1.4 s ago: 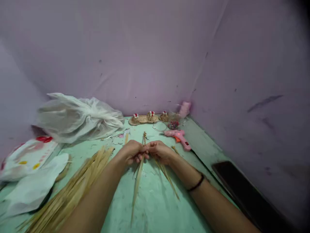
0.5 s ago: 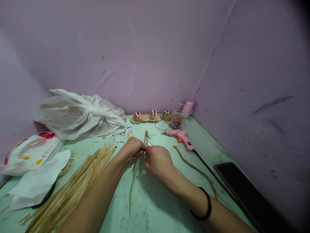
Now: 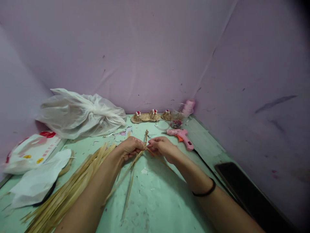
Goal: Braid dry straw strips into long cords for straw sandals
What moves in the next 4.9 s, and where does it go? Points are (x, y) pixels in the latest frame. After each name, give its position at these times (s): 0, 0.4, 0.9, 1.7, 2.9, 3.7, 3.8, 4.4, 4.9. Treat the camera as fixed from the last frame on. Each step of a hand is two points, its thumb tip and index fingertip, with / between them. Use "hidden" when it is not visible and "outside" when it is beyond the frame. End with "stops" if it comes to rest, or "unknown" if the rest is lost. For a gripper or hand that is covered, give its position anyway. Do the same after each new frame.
partly braided straw cord: (145, 148) (146, 149) (146, 140) (146, 148) (146, 148) (145, 140) (146, 143) (147, 148) (148, 149)
left hand: (146, 149)/(144, 149) (144, 152)/(142, 155) (151, 157)/(151, 157) (148, 152)/(145, 154) (146, 151)/(143, 152) (149, 158)/(148, 156) (151, 158)/(151, 156) (147, 153)/(147, 156) (147, 155)/(144, 156)
right hand: (151, 142)/(150, 145) (148, 151)/(150, 152) unknown

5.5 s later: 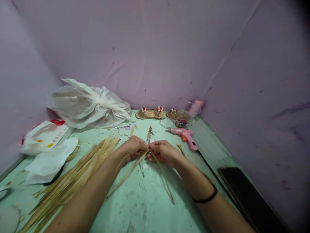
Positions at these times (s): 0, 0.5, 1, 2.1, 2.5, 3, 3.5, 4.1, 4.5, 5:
single dry straw strip: (132, 133) (132, 133) (122, 155) (129, 171) (131, 168) (133, 169) hidden hidden hidden hidden
left hand: (147, 149)/(143, 150) (132, 142)/(130, 145) (130, 138)/(128, 139) (145, 150)/(145, 152) (146, 152)/(146, 151) (148, 153)/(148, 155) (149, 151)/(147, 152) (155, 150)/(151, 149) (153, 149)/(154, 150) (154, 150)/(154, 152)

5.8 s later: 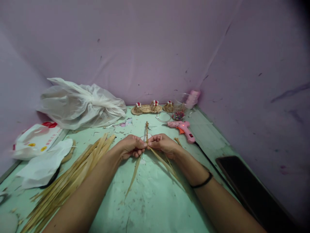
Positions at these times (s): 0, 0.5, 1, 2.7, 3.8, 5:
partly braided straw cord: (147, 143) (147, 143) (147, 143) (143, 136) (145, 145) (143, 144)
right hand: (148, 146)/(148, 145) (148, 147)/(149, 145) (149, 148)/(148, 151) (143, 148)/(145, 148) (152, 149)/(153, 152) (145, 149)/(143, 148)

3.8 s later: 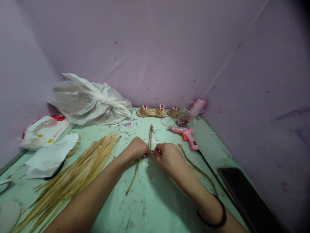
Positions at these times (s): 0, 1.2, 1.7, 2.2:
left hand: (149, 153)/(148, 154) (148, 150)/(147, 152) (144, 155)/(143, 158) (154, 164)/(153, 166)
right hand: (157, 152)/(156, 155) (150, 151)/(149, 150) (150, 153)/(151, 156) (152, 155)/(152, 154)

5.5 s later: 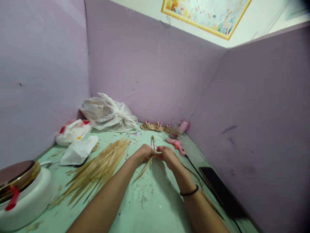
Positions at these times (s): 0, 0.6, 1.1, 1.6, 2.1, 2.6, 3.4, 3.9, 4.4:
left hand: (156, 154)/(154, 154) (154, 156)/(152, 156) (163, 163)/(163, 161) (157, 155)/(159, 157) (156, 155)/(158, 157) (155, 155)/(156, 157) (155, 155)/(155, 158) (157, 155)/(155, 153) (158, 157)/(156, 156)
right hand: (160, 146)/(157, 149) (155, 153)/(156, 156) (158, 154)/(158, 153) (157, 152)/(158, 154) (157, 152)/(158, 155) (157, 153)/(157, 155) (159, 155)/(157, 157) (160, 157)/(158, 158) (161, 151)/(159, 153)

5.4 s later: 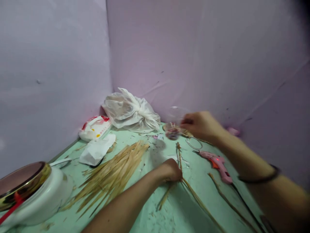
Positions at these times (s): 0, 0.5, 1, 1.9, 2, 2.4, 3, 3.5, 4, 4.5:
partly braided straw cord: (181, 172) (182, 169) (183, 166) (183, 168) (185, 169) (180, 169) (185, 166) (183, 168) (186, 171) (183, 170)
clear plastic bag of red beads: (174, 126) (110, 117) (117, 122) stops
right hand: (183, 126)/(183, 127) (116, 124)/(113, 120) (186, 162)/(184, 160) (183, 179)/(182, 180) (183, 179)/(183, 182) (182, 174)/(185, 180) (185, 172)/(187, 177) (183, 173)/(185, 179) (188, 182)/(187, 186) (197, 166)/(192, 170)

